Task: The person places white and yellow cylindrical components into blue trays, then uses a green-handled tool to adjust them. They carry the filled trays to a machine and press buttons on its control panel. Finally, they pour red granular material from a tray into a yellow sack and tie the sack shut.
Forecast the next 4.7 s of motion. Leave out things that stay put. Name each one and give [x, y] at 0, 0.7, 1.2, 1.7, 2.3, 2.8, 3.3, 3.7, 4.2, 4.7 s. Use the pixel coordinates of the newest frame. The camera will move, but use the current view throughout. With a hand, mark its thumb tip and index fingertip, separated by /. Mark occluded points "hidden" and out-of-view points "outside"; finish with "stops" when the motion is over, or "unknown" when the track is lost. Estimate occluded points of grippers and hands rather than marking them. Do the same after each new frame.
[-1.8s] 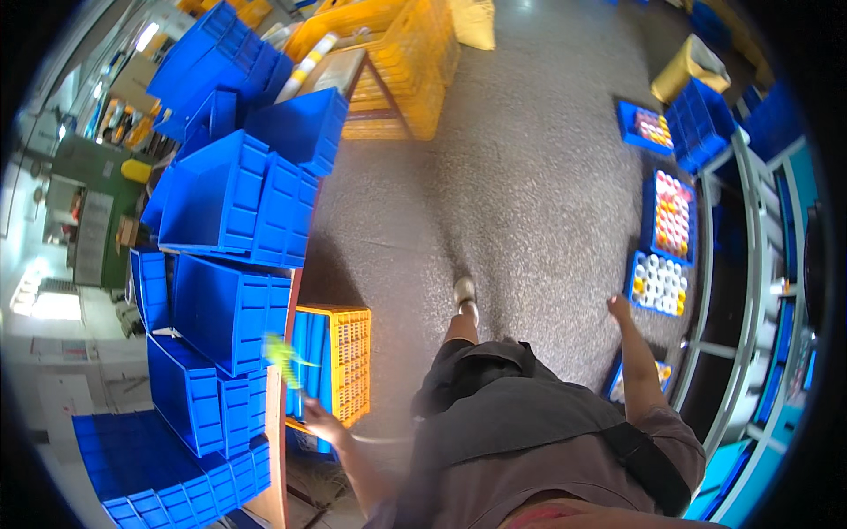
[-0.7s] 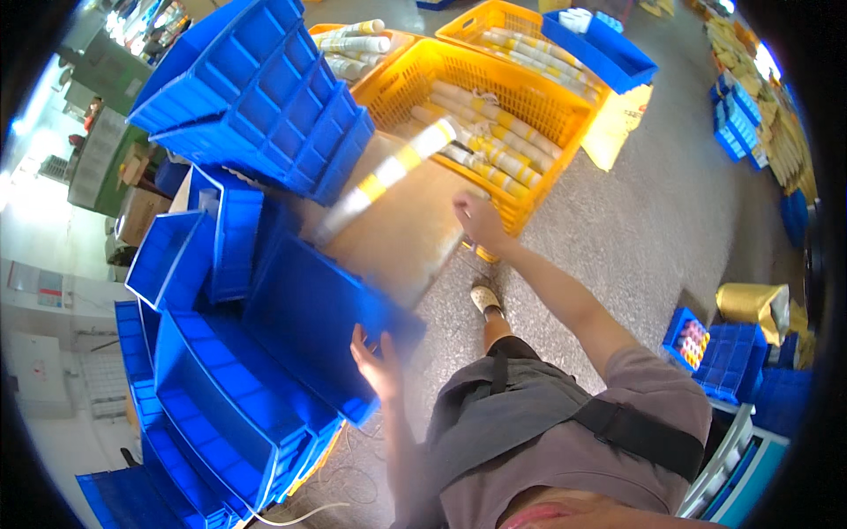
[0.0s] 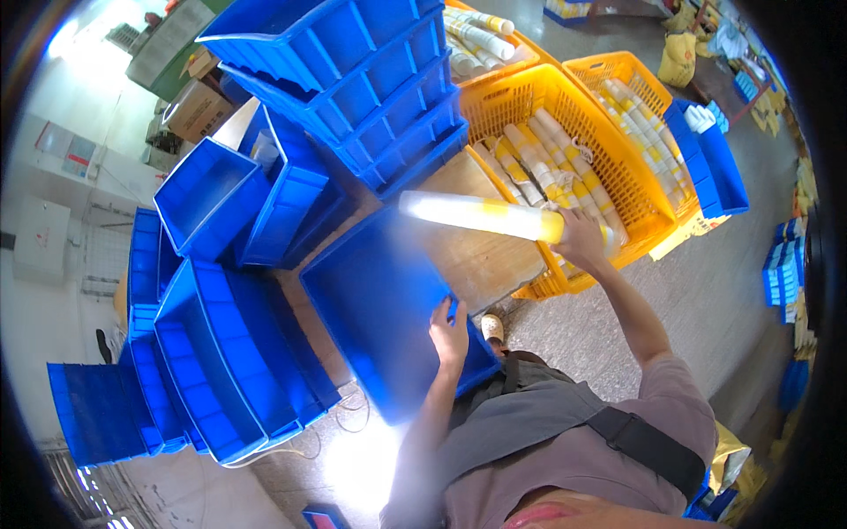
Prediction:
stack of white and yellow cups: [503, 220] [400, 400] [408, 392] [406, 397] [393, 399] [387, 407] [369, 433] [404, 399] [389, 404] [395, 422]
white plastic cup: hidden hidden hidden hidden hidden hidden [347, 299] [325, 283] stops
yellow plastic cup: hidden hidden hidden hidden hidden hidden hidden hidden [388, 283] [383, 263]
left hand: [464, 304]/[443, 297] [367, 321]/[409, 304] [351, 304]/[384, 294] [350, 303]/[386, 301] [335, 317]/[374, 309] [334, 334]/[371, 329] [317, 377]/[347, 356] [367, 335]/[399, 330] [360, 337]/[392, 339] [360, 374]/[395, 369]
right hand: [553, 246]/[559, 211] [406, 262]/[383, 282] [373, 259]/[363, 275] [370, 274]/[365, 288] [361, 272]/[353, 292] [356, 282]/[346, 301] [356, 282]/[353, 300] [375, 298]/[371, 312] [383, 303]/[375, 302] [373, 335]/[366, 345]

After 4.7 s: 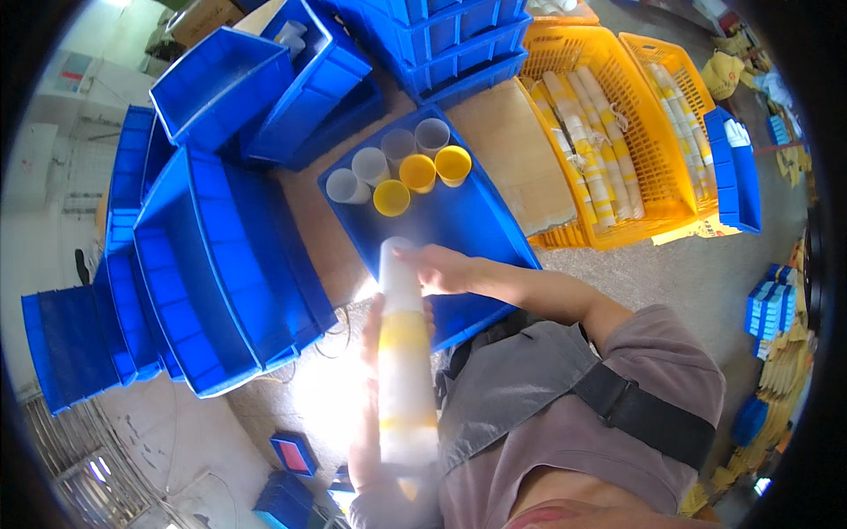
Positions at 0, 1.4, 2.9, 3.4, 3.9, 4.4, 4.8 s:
stack of white and yellow cups: [405, 354] [416, 342] [428, 346] [357, 362] [417, 366] hidden hidden
left hand: [377, 295]/[417, 292] [388, 315]/[427, 317] [411, 349]/[434, 338] [344, 374]/[332, 370] [392, 355]/[394, 345] [438, 291]/[446, 278] [434, 284]/[437, 264]
right hand: [395, 250]/[383, 262] [420, 247]/[405, 270] [429, 276]/[418, 293] [517, 246]/[483, 241] [451, 365]/[419, 348] [511, 277]/[516, 242] [584, 210]/[592, 195]

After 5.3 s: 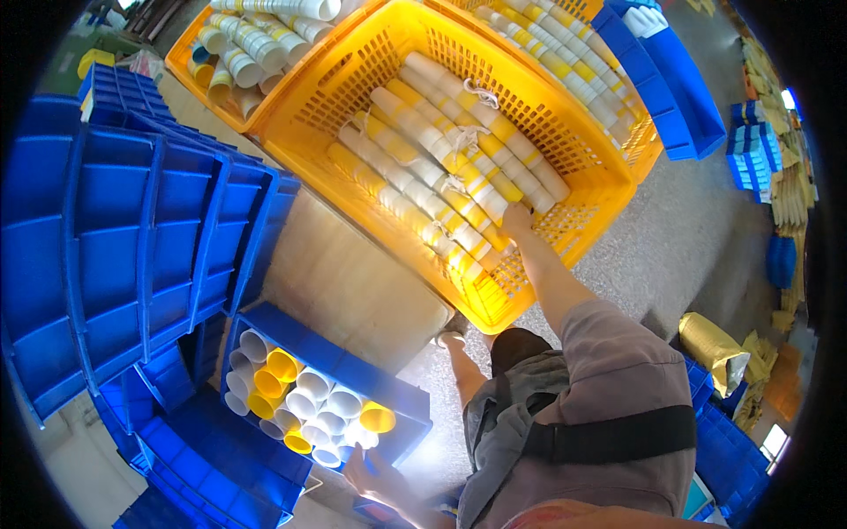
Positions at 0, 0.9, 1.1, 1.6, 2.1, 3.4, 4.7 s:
stack of white and yellow cups: [447, 152] [343, 471] outside outside outside outside outside
left hand: [366, 451]/[355, 446] outside/[183, 503] [235, 509]/[228, 482] outside/[421, 522] outside outside [352, 527]/[355, 511]
right hand: [499, 233]/[512, 211] [530, 434]/[525, 406] outside [356, 502]/[354, 499] [350, 492]/[352, 487] [420, 502]/[386, 524] [367, 493]/[334, 486]

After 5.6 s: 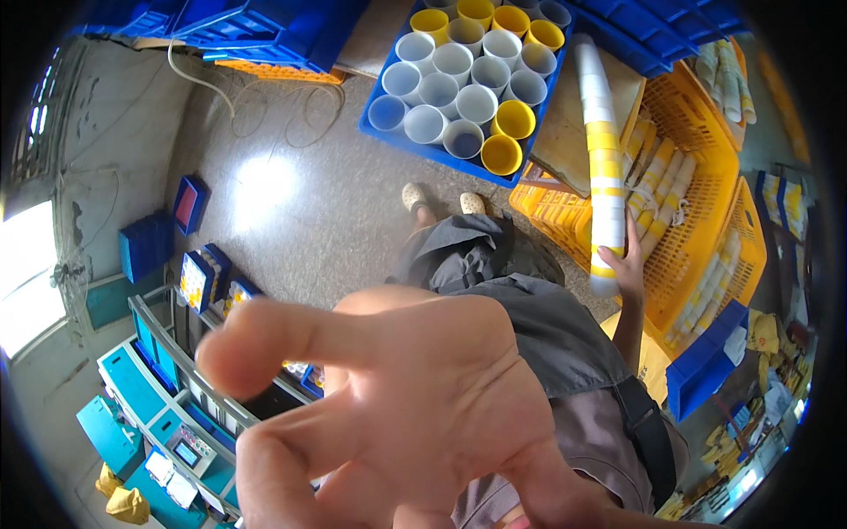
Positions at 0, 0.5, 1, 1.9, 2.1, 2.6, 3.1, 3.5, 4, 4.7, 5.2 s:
green-handled air gun: hidden hidden hidden outside outside [141, 168] [163, 194] [166, 163] [162, 146] [150, 185] [147, 198]
blue plastic tray: [466, 79] [463, 70] [353, 164] [207, 221] [187, 217] [168, 201] [164, 206] [168, 204] [165, 204] [164, 215] [167, 211]
stack of white and yellow cups: [602, 161] [593, 139] [555, 119] hidden hidden hidden hidden hidden hidden hidden hidden
left hand: [592, 359]/[632, 389] [439, 161]/[433, 165] [286, 195]/[293, 190] [227, 266]/[234, 269] [206, 258]/[214, 262] [184, 236]/[187, 246] [180, 232]/[179, 250] [181, 235]/[180, 249] [179, 240]/[179, 249] [181, 242]/[181, 259] [181, 232]/[179, 252]
right hand: [603, 248]/[623, 205] [591, 218]/[616, 182] [487, 120]/[504, 92] outside [161, 15]/[171, 3] [142, 156]/[136, 162] [162, 194]/[168, 181] [165, 166]/[174, 151] [160, 152]/[173, 138] [148, 187]/[158, 173] [146, 199]/[154, 184]

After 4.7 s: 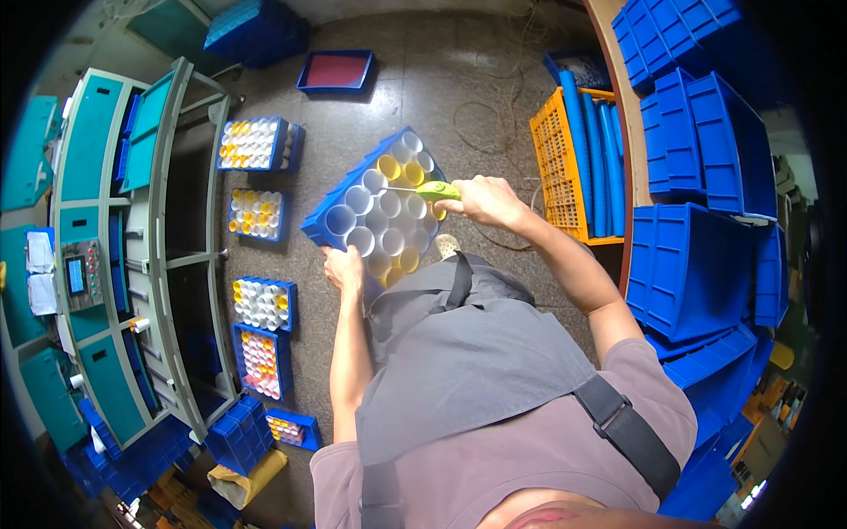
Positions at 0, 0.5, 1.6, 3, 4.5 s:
green-handled air gun: [438, 192] [416, 207] [467, 165] [458, 206] [462, 159]
blue plastic tray: [379, 206] [389, 209] [371, 203] [358, 206] [365, 211]
left hand: [349, 247]/[319, 248] [362, 237]/[327, 236] [331, 254]/[329, 267] [324, 255]/[323, 266] [330, 266]/[333, 279]
right hand: [438, 204]/[462, 201] [421, 222]/[446, 212] [463, 176]/[486, 181] [454, 217]/[483, 218] [458, 170]/[484, 170]

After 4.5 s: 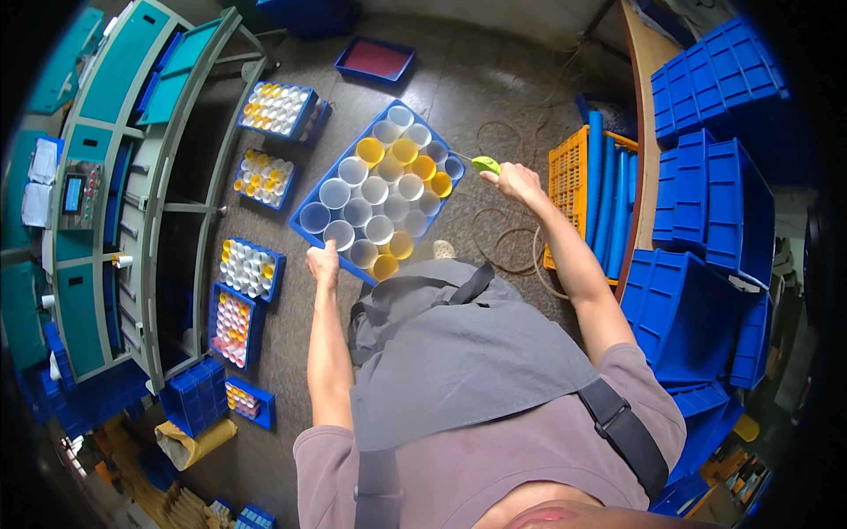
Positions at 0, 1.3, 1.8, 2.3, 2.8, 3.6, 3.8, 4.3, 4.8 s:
green-handled air gun: [486, 165] [483, 150] [411, 112] [341, 104] outside [310, 18] [304, 28] [332, 61] [378, 268]
blue plastic tray: [380, 193] [388, 185] [357, 148] [312, 114] [281, 76] [173, 90] [160, 86] hidden hidden
left hand: [332, 239]/[331, 253] [345, 228]/[341, 239] [322, 186]/[318, 198] [286, 140]/[283, 153] [244, 113]/[244, 126] [177, 100]/[187, 104] [185, 84]/[191, 93] [319, 95]/[320, 99] [368, 117]/[364, 121]
right hand: [480, 174]/[503, 181] [475, 160]/[498, 171] [403, 120]/[433, 128] [337, 110]/[364, 102] [344, 4]/outside [303, 20]/[317, 21] [298, 35]/[311, 23] [323, 70]/[337, 61] [369, 245]/[387, 262]

